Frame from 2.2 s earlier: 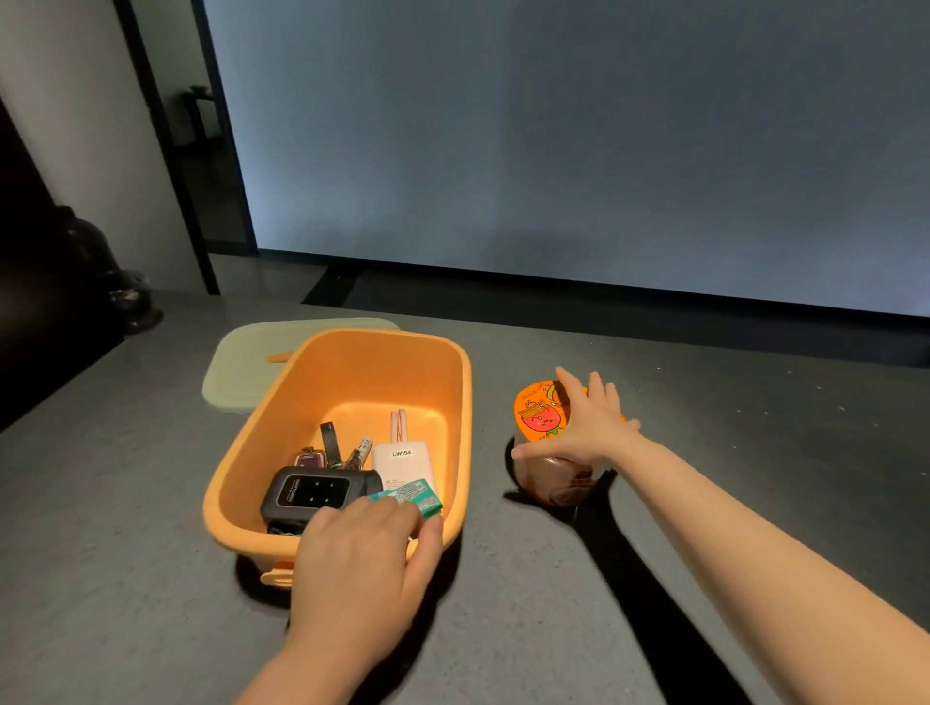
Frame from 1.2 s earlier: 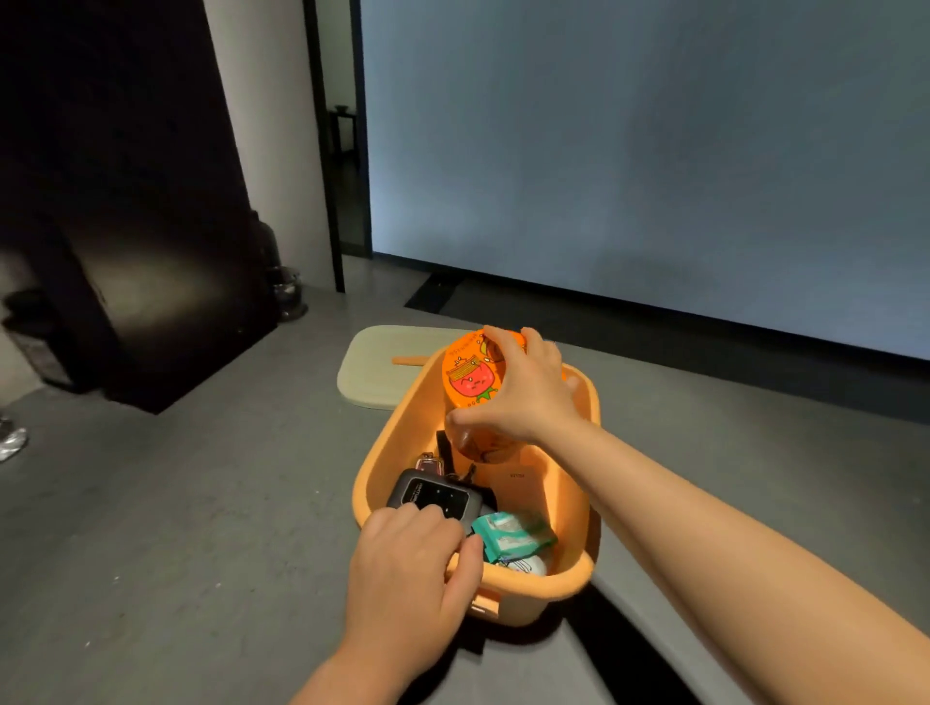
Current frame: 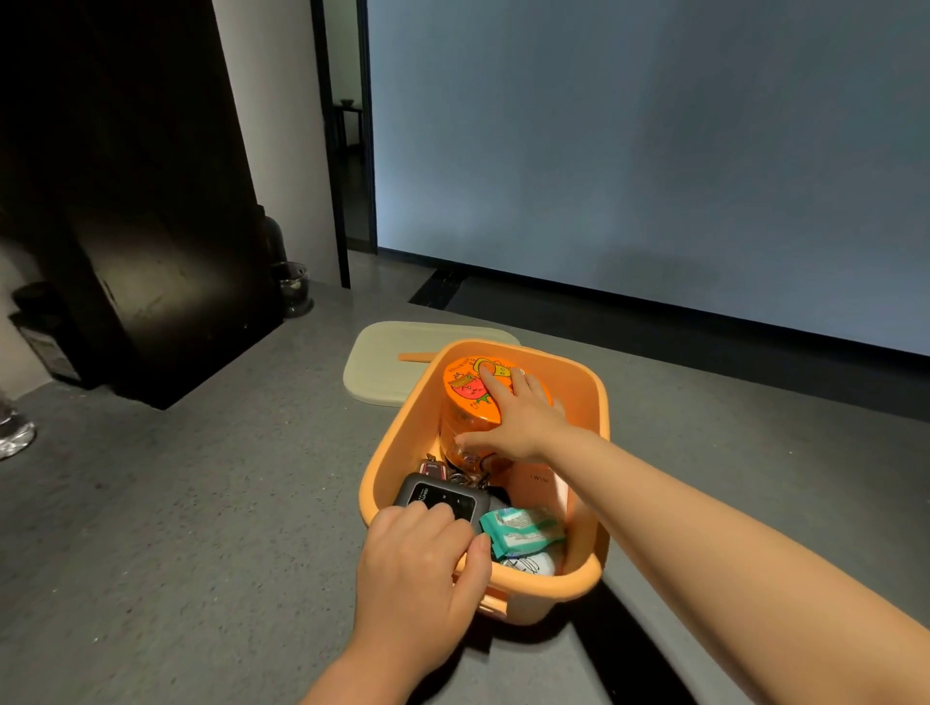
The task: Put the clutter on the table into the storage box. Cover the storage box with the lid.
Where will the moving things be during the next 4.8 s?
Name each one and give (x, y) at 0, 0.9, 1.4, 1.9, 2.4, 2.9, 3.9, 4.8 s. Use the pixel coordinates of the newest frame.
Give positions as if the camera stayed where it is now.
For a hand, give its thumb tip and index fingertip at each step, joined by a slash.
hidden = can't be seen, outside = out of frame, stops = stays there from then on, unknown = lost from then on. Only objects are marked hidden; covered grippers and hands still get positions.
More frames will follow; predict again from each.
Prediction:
orange instant noodle cup: (477, 410) (602, 506) (602, 506) (602, 506) (602, 506) (602, 506) (602, 506) hidden
orange storage box: (491, 477) (526, 504) (515, 506) (552, 526) (545, 575) stops
cream lid with orange handle: (414, 358) (414, 358) (414, 358) (414, 358) (414, 358) (434, 356) (433, 332) (580, 532)
left hand: (480, 529)/(466, 568) (427, 473)/(424, 515) (431, 565)/(438, 492) (416, 503)/(417, 444) (394, 409)/(403, 376) (364, 371)/(359, 348) (344, 337)/(329, 319) (422, 537)/(399, 461)
right hand: (456, 435)/(483, 363) (518, 583)/(530, 514) (687, 549)/(731, 487) (700, 605)/(783, 548) (548, 397)/(558, 358) (504, 365)/(523, 351) (510, 352)/(522, 337) (734, 624)/(769, 551)

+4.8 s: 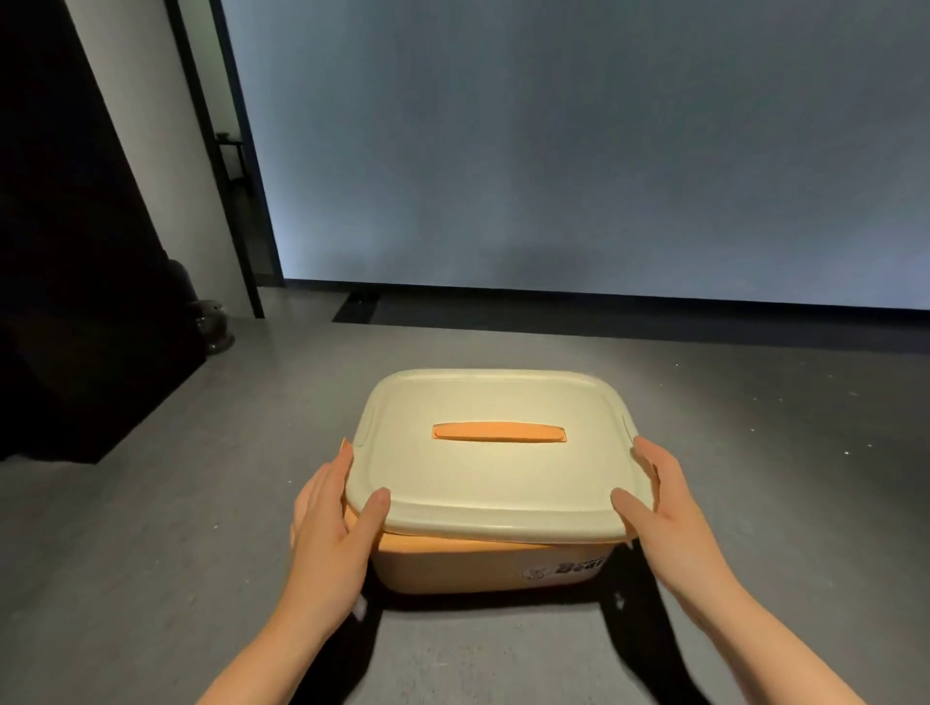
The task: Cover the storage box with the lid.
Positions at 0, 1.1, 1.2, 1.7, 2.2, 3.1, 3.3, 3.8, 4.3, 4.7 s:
cream lid with orange handle: (498, 451) (481, 467) (478, 465) (475, 465) (474, 465) (477, 466) (498, 462) stops
left hand: (381, 486)/(351, 435) (588, 455)/(586, 409) (607, 454)/(603, 412) (609, 462)/(603, 419) (609, 458)/(602, 420) (573, 442)/(584, 417) (494, 441)/(499, 406) (375, 487)/(359, 449) (366, 490)/(359, 446) (363, 486)/(365, 437)
right hand: (613, 490)/(628, 437) (642, 475)/(660, 444) (640, 473)/(657, 445) (616, 472)/(631, 436) (604, 469)/(620, 450) (610, 463)/(614, 420) (510, 463)/(510, 415) (382, 475)/(371, 433) stops

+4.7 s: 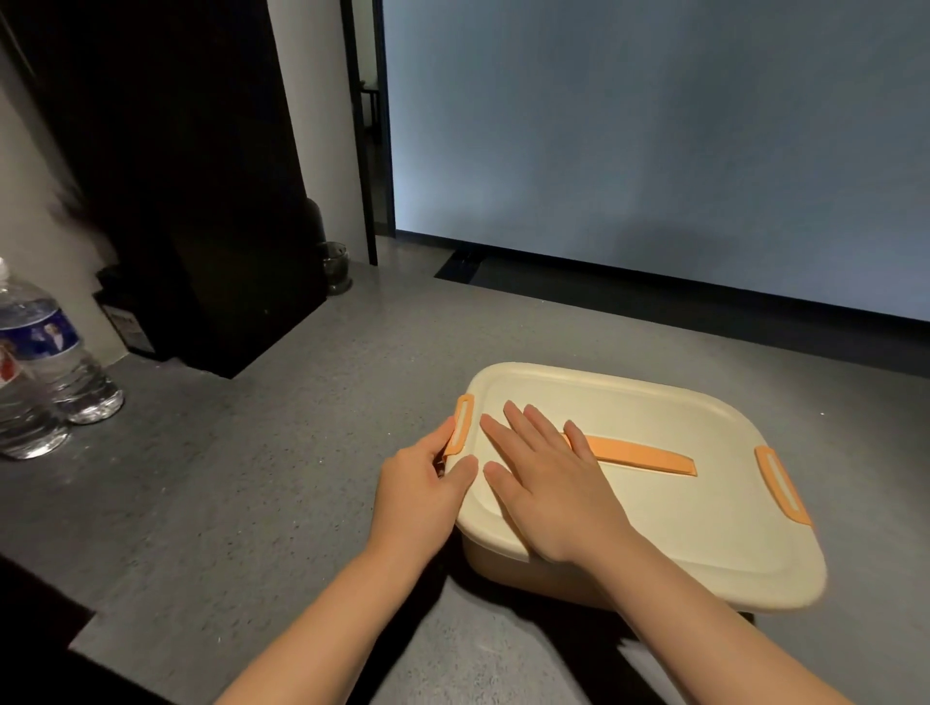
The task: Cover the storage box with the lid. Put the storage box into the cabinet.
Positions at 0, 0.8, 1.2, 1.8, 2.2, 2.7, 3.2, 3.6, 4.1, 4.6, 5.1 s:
orange storage box: (567, 581) (564, 580) (563, 580) (479, 632) outside hidden hidden hidden hidden hidden hidden
cream lid with orange handle: (632, 472) (605, 471) (608, 471) (469, 533) outside hidden hidden hidden hidden hidden hidden
left hand: (472, 465)/(479, 413) (487, 442)/(470, 393) (491, 447)/(469, 396) (346, 620)/(247, 548) unknown
right hand: (490, 457)/(481, 408) (716, 465)/(735, 425) (729, 500)/(775, 461) (582, 527)/(616, 433) outside/(214, 639) unknown

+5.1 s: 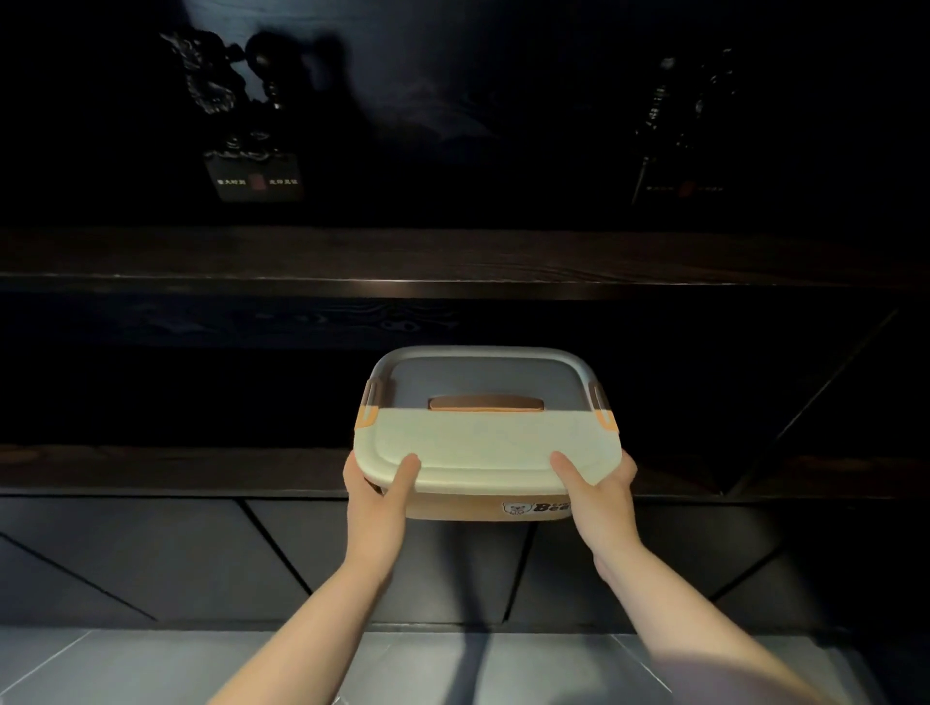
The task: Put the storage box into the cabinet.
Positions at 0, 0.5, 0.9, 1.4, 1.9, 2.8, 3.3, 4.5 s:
orange storage box: (487, 503) (487, 492) (488, 481) stops
dark cabinet door: (404, 564) (404, 564) (404, 564) (404, 564) (404, 564) (392, 553) (384, 562) outside
left hand: (415, 458)/(378, 435) (414, 446)/(379, 428) (404, 559)/(391, 544) (364, 678)/(357, 646) (235, 605)/(243, 566) (209, 564)/(227, 530) (220, 578)/(244, 526) outside
right hand: (555, 456)/(607, 439) (557, 446)/(605, 432) (545, 559)/(569, 535) (482, 674)/(494, 631) (314, 629)/(326, 571) (243, 572)/(244, 499) (223, 598)/(230, 521) outside

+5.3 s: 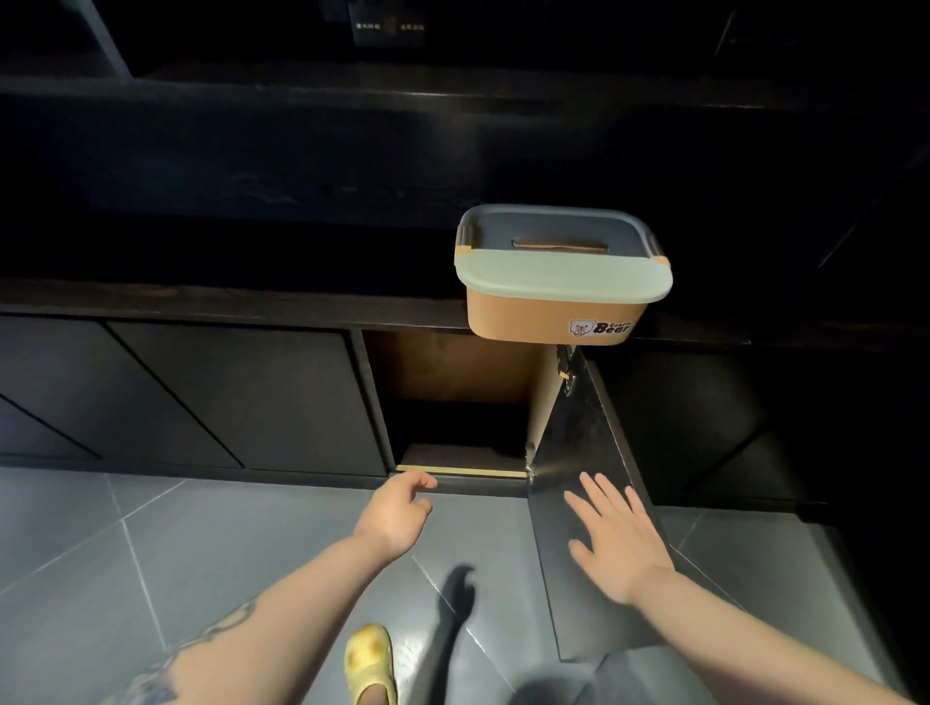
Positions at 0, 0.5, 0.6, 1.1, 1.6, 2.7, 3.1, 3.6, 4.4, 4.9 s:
orange storage box: (557, 317) (557, 317) (541, 330) (546, 342) (548, 345) (401, 496) (455, 493) (460, 485) (455, 465) (454, 460)
cream lid with orange handle: (561, 254) (561, 254) (560, 262) (556, 272) (557, 276) (400, 423) (455, 439) (462, 446) (461, 429) (459, 426)
dark cabinet door: (593, 509) (577, 451) stops
left hand: (420, 502)/(435, 487) (438, 300)/(452, 280) (446, 279)/(458, 259) (475, 262)/(471, 244) (476, 253)/(469, 247) (307, 427)/(288, 387) (391, 453)/(383, 419) (417, 454)/(417, 428) (419, 429)/(415, 423) (419, 430)/(415, 424)
right hand: (570, 530)/(565, 480) (578, 315)/(602, 281) (593, 295)/(620, 263) (630, 272)/(659, 254) (626, 266)/(660, 258) (460, 425)/(485, 395) (504, 440)/(528, 416) (504, 452)/(517, 436) (498, 433)/(513, 424) (495, 432)/(508, 422)

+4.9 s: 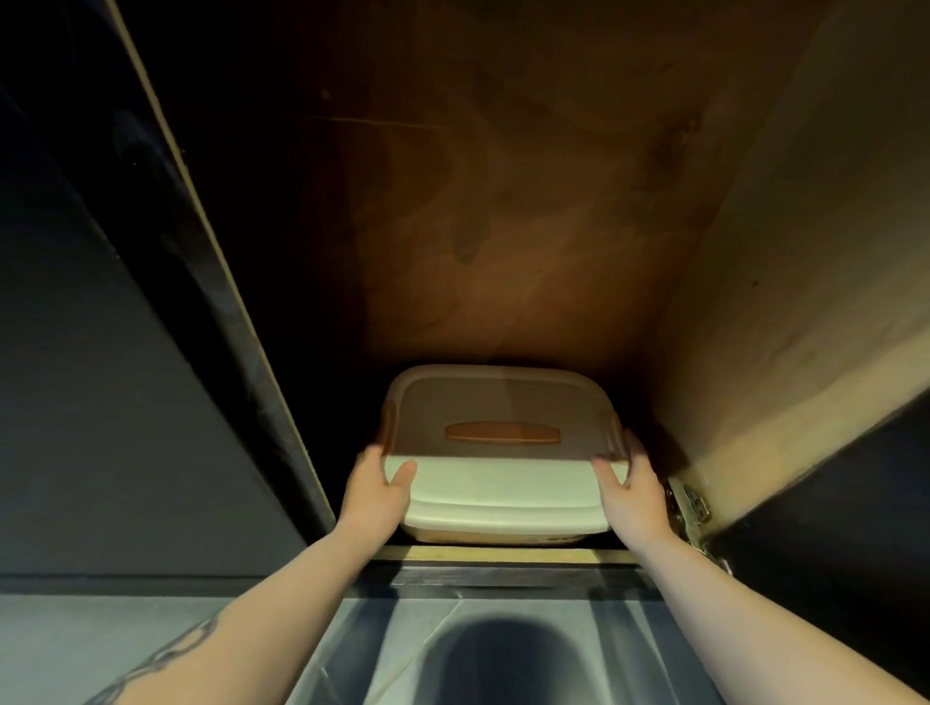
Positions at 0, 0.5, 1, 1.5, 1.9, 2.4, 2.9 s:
orange storage box: (500, 533) (515, 511) stops
cream lid with orange handle: (503, 448) (513, 431) stops
dark cabinet door: (850, 560) (850, 560) (850, 560) (850, 560) outside outside (691, 556)
left hand: (411, 460)/(399, 445) (416, 513)/(388, 460) unknown
right hand: (594, 458)/(615, 433) (575, 524)/(617, 469) unknown

